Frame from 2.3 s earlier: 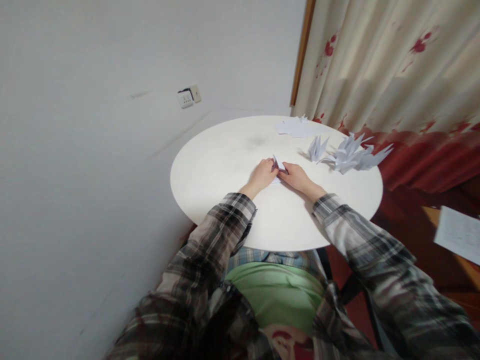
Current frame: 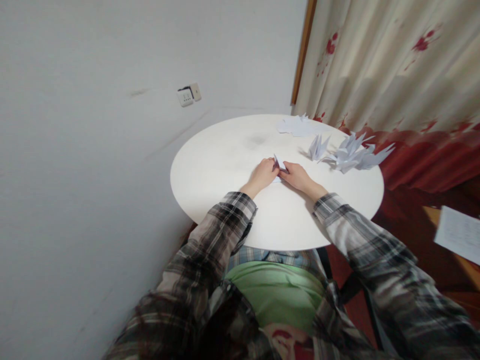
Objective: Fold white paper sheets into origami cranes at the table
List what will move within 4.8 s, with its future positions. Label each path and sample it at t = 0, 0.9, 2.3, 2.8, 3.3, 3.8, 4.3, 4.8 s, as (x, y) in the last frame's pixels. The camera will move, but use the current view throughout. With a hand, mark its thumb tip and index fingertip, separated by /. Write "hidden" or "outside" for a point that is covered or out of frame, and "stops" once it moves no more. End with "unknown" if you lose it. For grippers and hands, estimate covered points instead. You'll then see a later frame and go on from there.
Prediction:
left hand: (276, 168)/(277, 168) (277, 169)/(278, 168) (271, 167)/(272, 165) (271, 166)/(272, 162) (271, 165)/(271, 165) (269, 166)/(267, 162) (273, 166)/(271, 157) (272, 164)/(272, 157)

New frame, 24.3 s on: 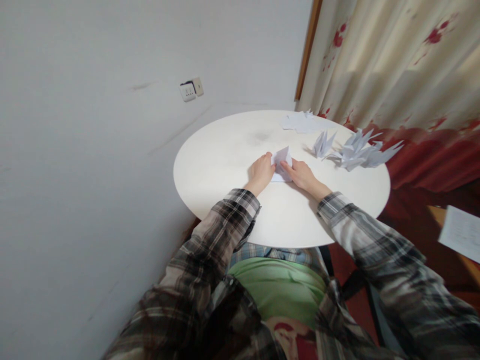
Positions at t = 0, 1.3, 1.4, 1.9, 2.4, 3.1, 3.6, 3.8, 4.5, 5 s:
left hand: (273, 165)/(271, 158) (273, 165)/(275, 152) (272, 163)/(275, 152) (277, 164)/(282, 152) (279, 164)/(283, 153) (279, 164)/(283, 156) (279, 165)/(283, 158) stops

